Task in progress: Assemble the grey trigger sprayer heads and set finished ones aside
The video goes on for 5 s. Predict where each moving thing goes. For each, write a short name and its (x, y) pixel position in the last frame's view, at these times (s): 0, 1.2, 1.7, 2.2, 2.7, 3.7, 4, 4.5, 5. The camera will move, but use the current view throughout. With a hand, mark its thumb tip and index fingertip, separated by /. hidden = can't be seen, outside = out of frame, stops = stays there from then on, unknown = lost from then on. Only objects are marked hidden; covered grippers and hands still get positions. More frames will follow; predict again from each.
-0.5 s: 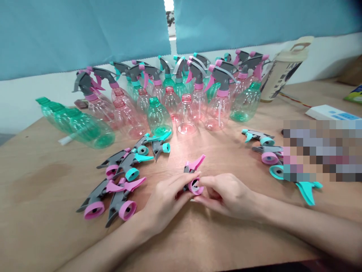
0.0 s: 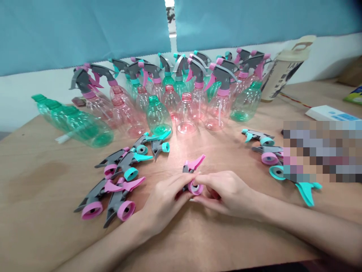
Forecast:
grey sprayer head with pink trigger and collar: (191, 178) (190, 180) (193, 185) (188, 178) (192, 184) (190, 186) (191, 185) (192, 188) (189, 185)
small white gasket disc: (195, 187) hidden (200, 196) (204, 185) (199, 192) (197, 194) (197, 193) (199, 193) (213, 192)
left hand: (193, 192)/(202, 180) (193, 195)/(201, 186) (199, 202)/(207, 192) (190, 189)/(195, 180) (196, 198)/(200, 183) (194, 200)/(200, 183) (195, 199)/(201, 183) (197, 202)/(202, 191) (196, 197)/(200, 182)
right hand: (197, 199)/(193, 190) (203, 192)/(196, 190) (205, 194)/(202, 197) (213, 192)/(208, 193) (206, 200)/(203, 199) (209, 197)/(205, 197) (208, 198)/(201, 192) (206, 200)/(198, 196) (205, 194)/(201, 189)

